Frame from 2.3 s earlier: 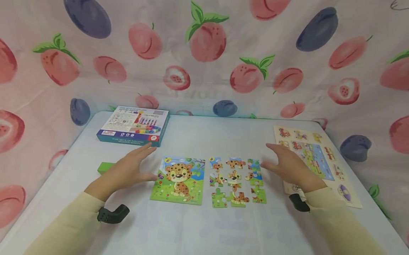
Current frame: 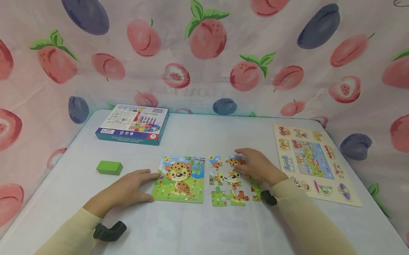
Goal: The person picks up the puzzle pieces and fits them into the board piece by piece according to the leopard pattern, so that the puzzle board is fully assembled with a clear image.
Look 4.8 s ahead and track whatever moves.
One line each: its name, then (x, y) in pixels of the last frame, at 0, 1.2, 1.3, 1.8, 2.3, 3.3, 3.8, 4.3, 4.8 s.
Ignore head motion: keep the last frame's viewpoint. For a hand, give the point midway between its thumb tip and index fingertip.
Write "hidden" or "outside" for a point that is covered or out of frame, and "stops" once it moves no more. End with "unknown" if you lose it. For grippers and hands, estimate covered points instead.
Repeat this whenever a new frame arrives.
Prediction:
puzzle piece with yellow logo: (215, 162) (216, 162) (216, 162) (214, 162) (211, 159) (189, 164) (181, 164) (175, 163) (173, 163)
right hand: (236, 159) (219, 159) (219, 159) (219, 159) (215, 157) (192, 162) (187, 162) (181, 163) (179, 163)

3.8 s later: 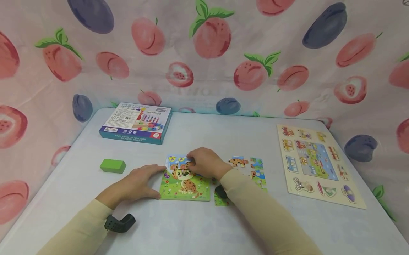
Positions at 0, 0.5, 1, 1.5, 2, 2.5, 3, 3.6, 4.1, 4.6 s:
puzzle piece with yellow logo: (184, 164) (178, 162) (176, 162) stops
right hand: (189, 162) (184, 162) (182, 162) (181, 162) (179, 161) (180, 156) (189, 155) (212, 156) (230, 159) (239, 159)

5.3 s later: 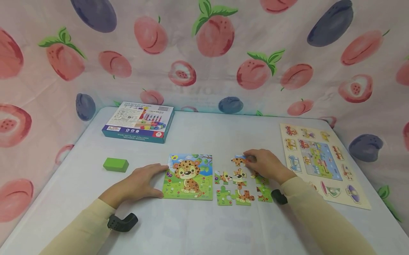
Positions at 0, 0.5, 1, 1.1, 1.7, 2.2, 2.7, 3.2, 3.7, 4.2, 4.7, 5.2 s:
puzzle piece with leopard forehead: (240, 161) (240, 160) (236, 158) (235, 158) (235, 157) (229, 157) (219, 160) (206, 159) (196, 161) (193, 162) (190, 161) (188, 161)
right hand: (245, 159) (244, 159) (241, 158) (240, 158) (240, 158) (234, 156) (223, 159) (211, 158) (202, 158) (199, 159) (196, 160) (195, 160)

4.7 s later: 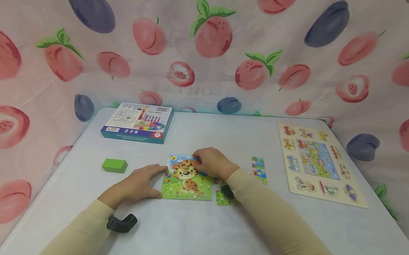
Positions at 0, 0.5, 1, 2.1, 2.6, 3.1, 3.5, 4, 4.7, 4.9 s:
right hand: (195, 160) (194, 161) (193, 161) (192, 161) (197, 158) (218, 157) (232, 158) (248, 162) (257, 164) (258, 163)

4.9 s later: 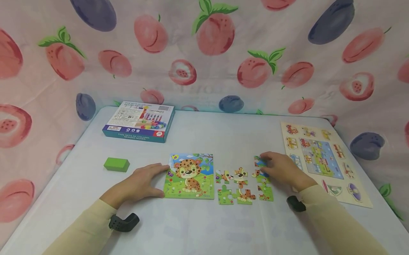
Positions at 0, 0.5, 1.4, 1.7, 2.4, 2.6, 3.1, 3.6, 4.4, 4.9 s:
puzzle piece with sky and leaves: (261, 162) (260, 162) (260, 160) (258, 159) (243, 156) (237, 156) (224, 157) (214, 158) (207, 160) (205, 160)
right hand: (261, 162) (260, 162) (259, 160) (258, 158) (243, 156) (237, 156) (224, 156) (214, 157) (206, 159) (204, 161)

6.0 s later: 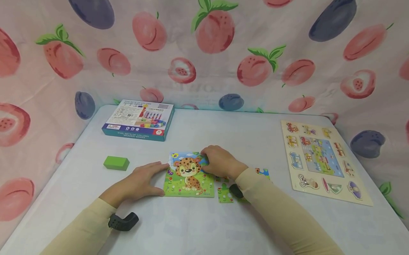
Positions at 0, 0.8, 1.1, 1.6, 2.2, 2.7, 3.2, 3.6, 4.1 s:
right hand: (203, 161) (202, 161) (202, 161) (209, 159) (225, 168) (228, 172) stops

